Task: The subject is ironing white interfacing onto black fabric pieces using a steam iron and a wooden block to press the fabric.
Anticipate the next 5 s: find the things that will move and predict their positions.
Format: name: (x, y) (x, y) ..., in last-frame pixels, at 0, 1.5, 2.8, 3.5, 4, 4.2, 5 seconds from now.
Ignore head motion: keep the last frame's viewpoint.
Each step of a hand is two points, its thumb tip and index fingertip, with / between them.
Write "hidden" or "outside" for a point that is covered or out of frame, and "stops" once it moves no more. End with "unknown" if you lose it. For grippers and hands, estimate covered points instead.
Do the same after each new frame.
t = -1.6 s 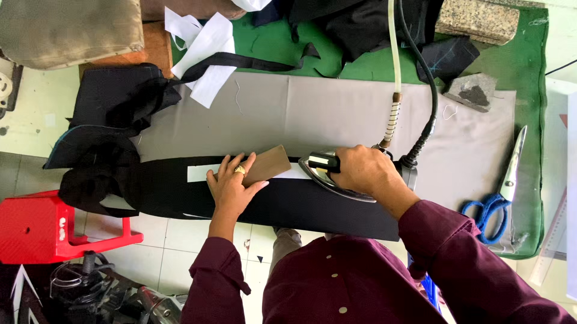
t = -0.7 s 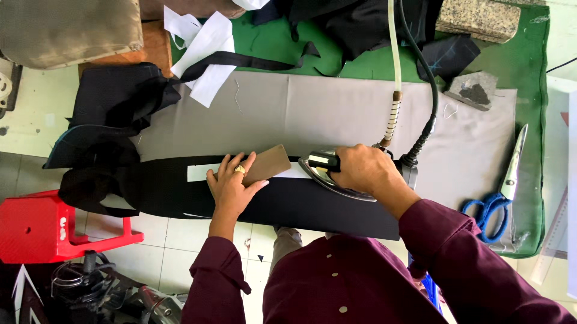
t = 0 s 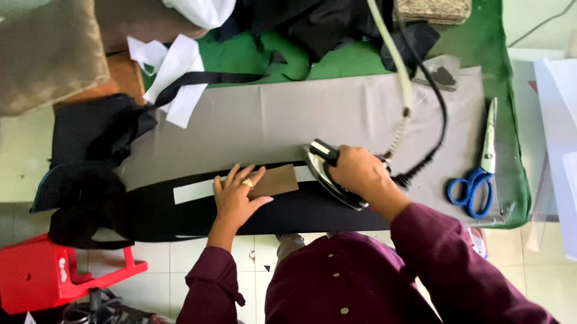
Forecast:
steam iron: (347, 176) (374, 191) (335, 215) (399, 204) (403, 200) (397, 199) (377, 217)
wooden pressing block: (261, 184) (261, 182) (234, 189) (311, 180) (331, 174) (331, 174) (310, 176)
left hand: (270, 198)/(264, 167) (265, 198)/(265, 167) (239, 205)/(229, 175) (314, 199)/(317, 168) (340, 192)/(349, 164) (342, 193)/(357, 171) (324, 192)/(336, 172)
right hand: (331, 168)/(340, 164) (356, 198)/(364, 189) (300, 243)/(319, 221) (383, 177)/(404, 186) (390, 168)/(401, 184) (388, 165)/(399, 183) (387, 183)/(390, 207)

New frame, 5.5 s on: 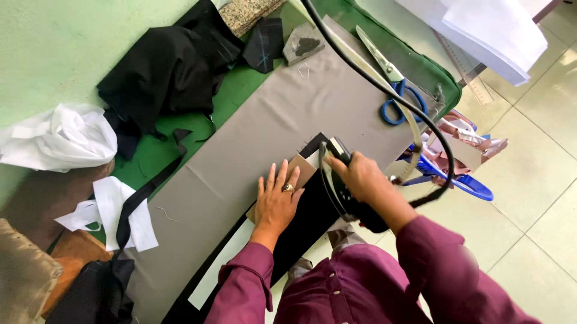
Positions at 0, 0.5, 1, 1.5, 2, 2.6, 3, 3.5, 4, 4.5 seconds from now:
steam iron: (350, 185) (364, 209) (338, 177) (280, 198) (201, 276) (182, 304) (175, 317) (208, 297) (235, 261) (256, 239)
wooden pressing block: (282, 190) (304, 165) (245, 232) (189, 307) outside outside outside outside (188, 322) (206, 287)
left hand: (303, 191)/(298, 168) (326, 165)/(321, 143) (266, 228)/(258, 208) (203, 292)/(184, 280) outside outside/(145, 323) outside outside (212, 312)/(196, 298) (230, 281)/(223, 263)
right hand: (323, 160)/(348, 171) (340, 184)/(362, 194) (313, 153)/(335, 160) (261, 234)/(276, 208) (190, 311)/(199, 288) outside/(184, 316) outside (194, 318)/(202, 302) (216, 271)/(225, 254) (232, 245)/(246, 229)

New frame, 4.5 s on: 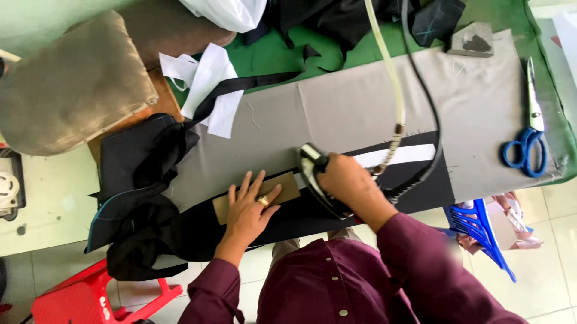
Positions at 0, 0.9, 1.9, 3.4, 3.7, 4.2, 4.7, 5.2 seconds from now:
steam iron: (338, 184) (388, 160) (374, 172) (439, 146) (397, 159) (319, 176) (261, 195) (240, 204)
wooden pressing block: (256, 198) (286, 189) (292, 187) (326, 177) (281, 192) (211, 218) (189, 225) (187, 224)
left hand: (279, 206)/(283, 187) (308, 196)/(312, 176) (314, 196)/(318, 176) (346, 187)/(350, 167) (301, 199)/(302, 179) (231, 214)/(219, 197) (208, 215)/(190, 203) (199, 216)/(189, 202)
right hand: (317, 175)/(328, 170) (378, 145)/(385, 143) (360, 158)/(367, 155) (416, 150)/(418, 146) (374, 172)/(376, 167) (302, 193)/(305, 185) (244, 214)/(254, 207) (224, 222)/(234, 215)

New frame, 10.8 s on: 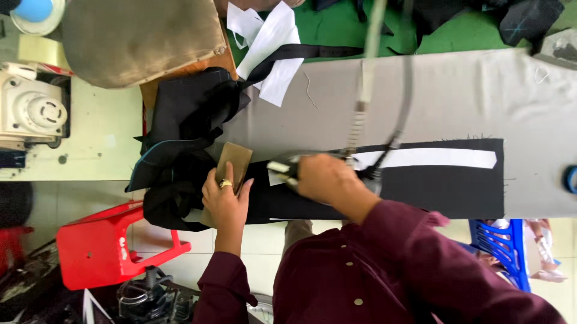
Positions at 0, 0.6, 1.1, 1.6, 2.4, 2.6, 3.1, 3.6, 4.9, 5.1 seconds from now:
steam iron: (325, 178) (387, 176) (411, 164) (398, 170) (297, 173) stops
wooden pressing block: (226, 184) (298, 176) (321, 173) (265, 184) (225, 189) stops
left hand: (251, 181)/(229, 163) (317, 187)/(328, 168) (341, 184)/(345, 170) (287, 185)/(281, 163) (238, 181)/(229, 166) stops
right hand: (302, 179)/(310, 184) (373, 163)/(382, 156) (394, 148)/(404, 147) (376, 178)/(381, 171) (276, 183)/(286, 183) stops

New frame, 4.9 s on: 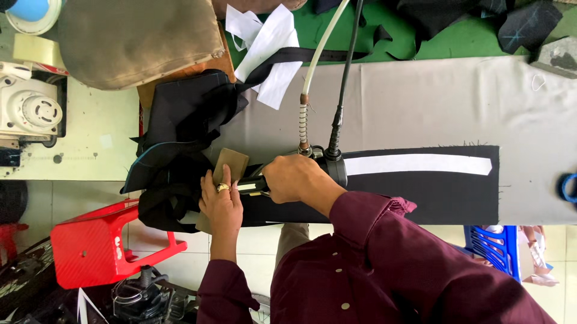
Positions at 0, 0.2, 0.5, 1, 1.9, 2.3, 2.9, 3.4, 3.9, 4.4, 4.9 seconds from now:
steam iron: (294, 176) (295, 176) (294, 176) (294, 176) (294, 175) (327, 177) (409, 177) (454, 177) (457, 171) (417, 175) (416, 176)
wooden pressing block: (223, 190) (223, 189) (223, 190) (223, 190) (223, 190) (228, 191) (309, 175) (341, 176) (345, 174) (301, 180) (300, 181)
left hand: (235, 183)/(228, 167) (235, 183)/(228, 168) (235, 183)/(228, 168) (235, 183)/(228, 168) (236, 183)/(228, 167) (248, 184)/(233, 166) (327, 187)/(338, 170) (358, 190)/(369, 173) (363, 187)/(374, 169) (321, 191)/(326, 172) (322, 189)/(326, 172)
right hand: (274, 186)/(286, 187) (274, 186)/(286, 187) (275, 186)/(286, 187) (273, 187)/(285, 188) (270, 186)/(283, 185) (306, 171)/(313, 175) (398, 159)/(406, 157) (446, 160)/(452, 161) (444, 156)/(449, 153) (392, 168)/(397, 164) (392, 170)/(397, 164)

